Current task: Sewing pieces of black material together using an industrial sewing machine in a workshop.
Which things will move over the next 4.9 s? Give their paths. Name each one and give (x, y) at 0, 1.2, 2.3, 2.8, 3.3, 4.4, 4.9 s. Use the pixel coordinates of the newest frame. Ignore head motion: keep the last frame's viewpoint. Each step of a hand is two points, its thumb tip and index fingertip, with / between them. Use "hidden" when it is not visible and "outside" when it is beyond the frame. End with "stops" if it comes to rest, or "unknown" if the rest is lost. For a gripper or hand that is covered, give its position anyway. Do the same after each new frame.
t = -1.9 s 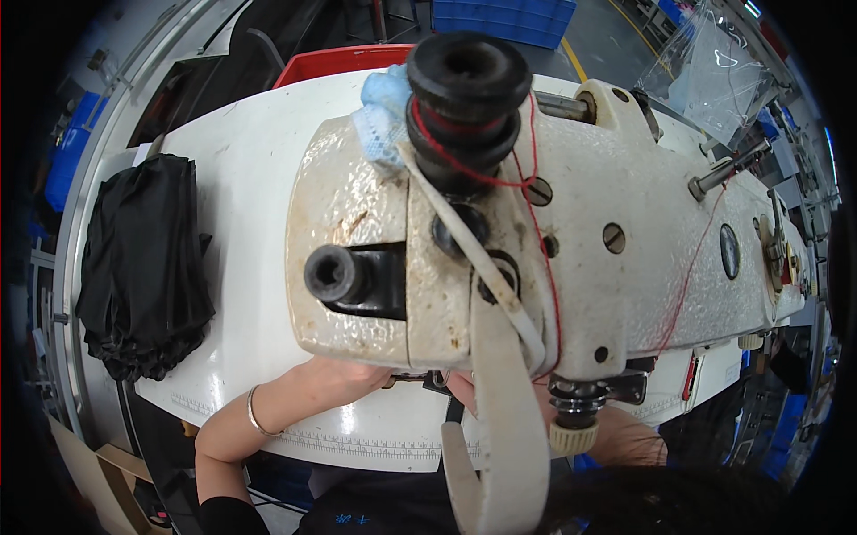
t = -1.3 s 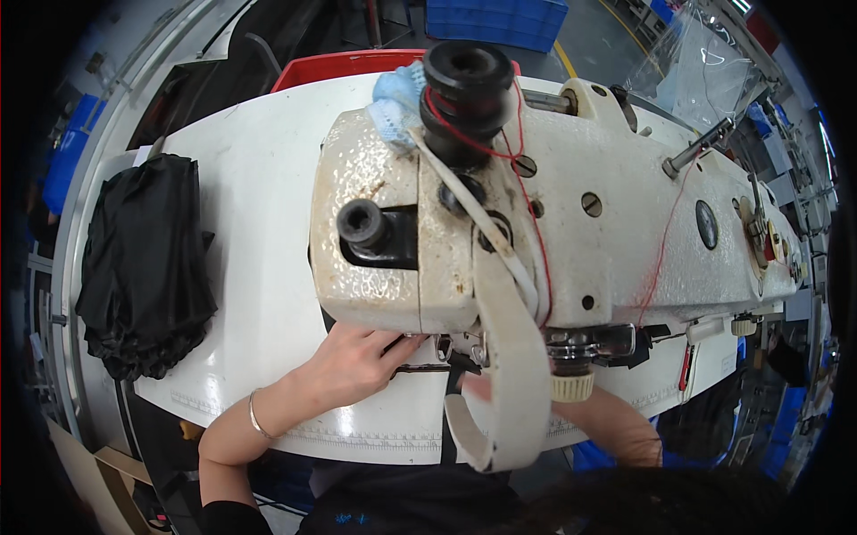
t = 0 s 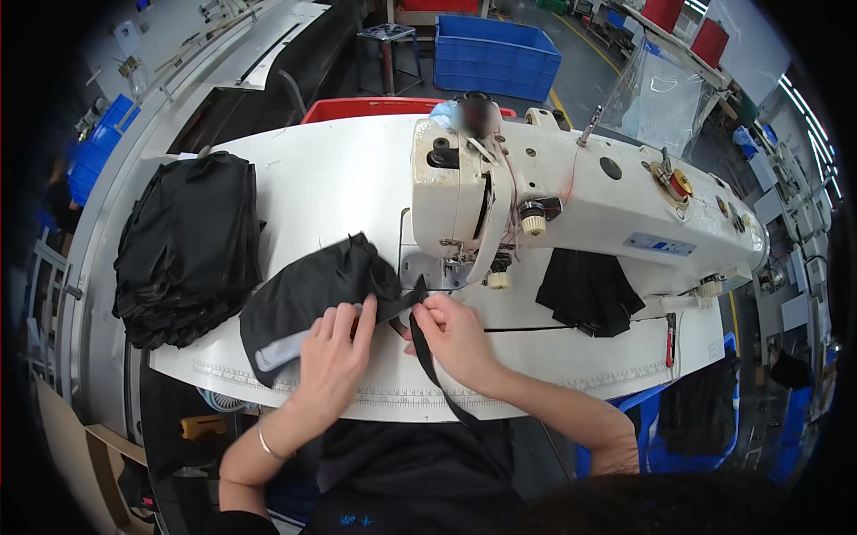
black fabric pouch: (319, 301) (336, 253) (347, 262) (348, 258) (344, 285) (338, 297) (344, 297)
black binding strip: (426, 350) (436, 363) stops
left hand: (363, 346)/(371, 310) (437, 245)/(448, 224) (284, 295)/(307, 278) (291, 284)/(326, 251) (376, 308)/(377, 270) (387, 310)/(378, 283) (395, 319)/(380, 297)
right hand: (417, 315)/(417, 322) (483, 319)/(455, 305) (429, 421)/(409, 406) (370, 285)/(369, 250) (380, 305)/(377, 283) (404, 296)/(397, 283) (433, 315)/(416, 285)

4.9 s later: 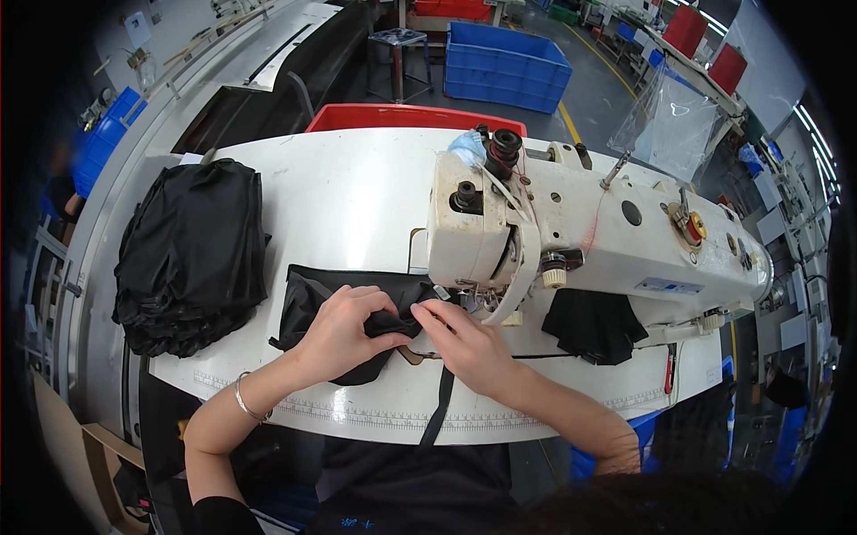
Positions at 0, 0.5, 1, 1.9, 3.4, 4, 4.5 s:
black fabric pouch: (351, 318) (351, 303) (353, 280) (339, 288) (312, 299) (327, 305) (332, 303)
black binding strip: (443, 395) (455, 340) (449, 331) (451, 373) (445, 388) (449, 374) (447, 374)
left hand: (402, 343)/(388, 320) (397, 359)/(414, 329) (430, 326)/(429, 306) (409, 341)/(426, 316) (407, 360)/(425, 335) (419, 354)/(438, 333) (424, 349)/(440, 330)
right hand: (440, 339)/(424, 310) (437, 388)/(437, 363) (454, 439)/(430, 416) (482, 350)/(469, 335) (455, 385)/(444, 377) (464, 371)/(446, 351) (459, 365)/(445, 349)

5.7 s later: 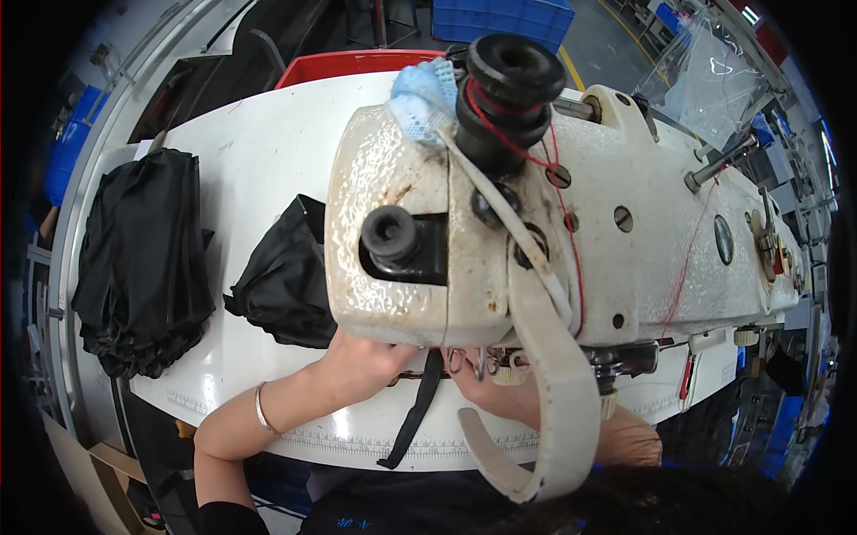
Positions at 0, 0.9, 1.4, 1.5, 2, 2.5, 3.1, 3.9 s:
black fabric pouch: (288, 281) (303, 280) (321, 311) (323, 316) (295, 342) (295, 347) (359, 349) (339, 335)
black binding strip: (420, 404) (421, 386) (410, 396) (415, 392) (424, 419) (423, 422) (437, 365) (416, 401)
left hand: (407, 347)/(424, 327) (395, 353)/(408, 336) (405, 351)/(402, 344) (402, 345)/(404, 335) (397, 390)/(419, 361) (403, 386)/(426, 360) (391, 444)/(384, 422) (332, 382)/(315, 361)
right hand: (448, 365)/(437, 345) (475, 346)/(463, 324) (445, 375)/(436, 354) (452, 375)/(446, 360) (465, 402)/(461, 395) (465, 402)/(464, 399) (456, 441)/(446, 424) (389, 357)/(377, 343)

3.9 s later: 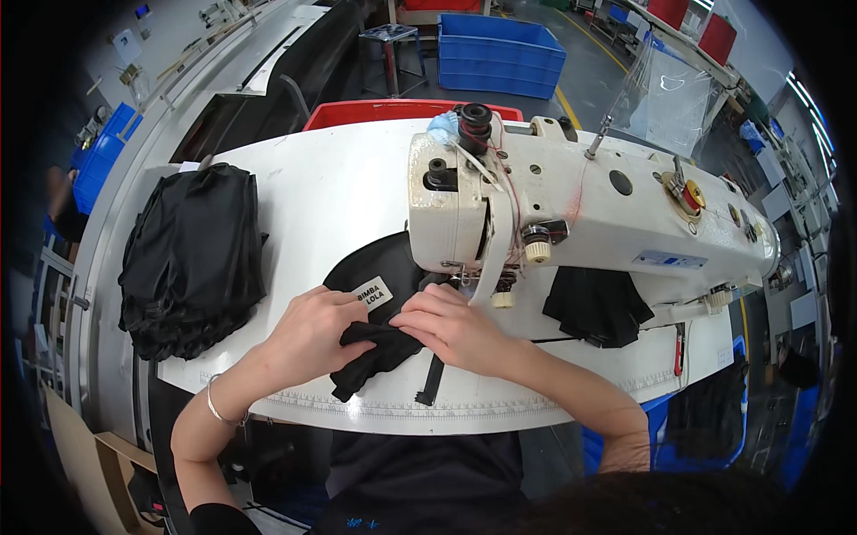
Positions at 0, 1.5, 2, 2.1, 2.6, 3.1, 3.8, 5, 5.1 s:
black fabric pouch: (375, 310) (373, 254) (394, 338) (395, 341) (393, 334) (395, 341) (395, 347) (355, 341) (355, 342)
black binding strip: (435, 368) (453, 342) (451, 350) (452, 349) (451, 351) (456, 352) (456, 352) hidden hidden
left hand: (366, 350)/(354, 330) (360, 275)/(364, 263) (414, 433)/(427, 411) (417, 436)/(432, 414) (381, 413)/(419, 383) (428, 425)/(436, 408) (429, 426)/(445, 404) (412, 351)/(440, 333) (414, 351)/(440, 333)
right hand: (414, 331)/(405, 318) (469, 418)/(460, 401) (471, 418)/(460, 401) (470, 417)/(460, 401) (472, 423)/(461, 405) (477, 428)/(465, 408) (483, 431)/(468, 410) (485, 367)/(480, 356) (489, 365)/(485, 354)

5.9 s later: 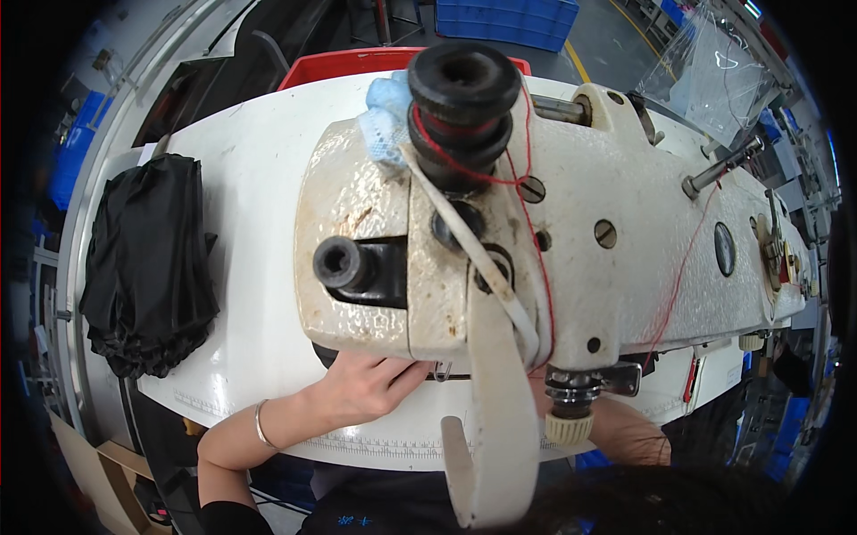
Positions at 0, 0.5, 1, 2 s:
black fabric pouch: (325, 354) (317, 270) (339, 223) (684, 477)
left hand: (406, 375)/(425, 358) (406, 366)/(425, 345) (410, 323)/(419, 307) (425, 480)/(446, 464)
right hand: (480, 372)/(469, 356) (471, 374)/(450, 350) (480, 343)/(470, 327) (686, 490)/(687, 472)

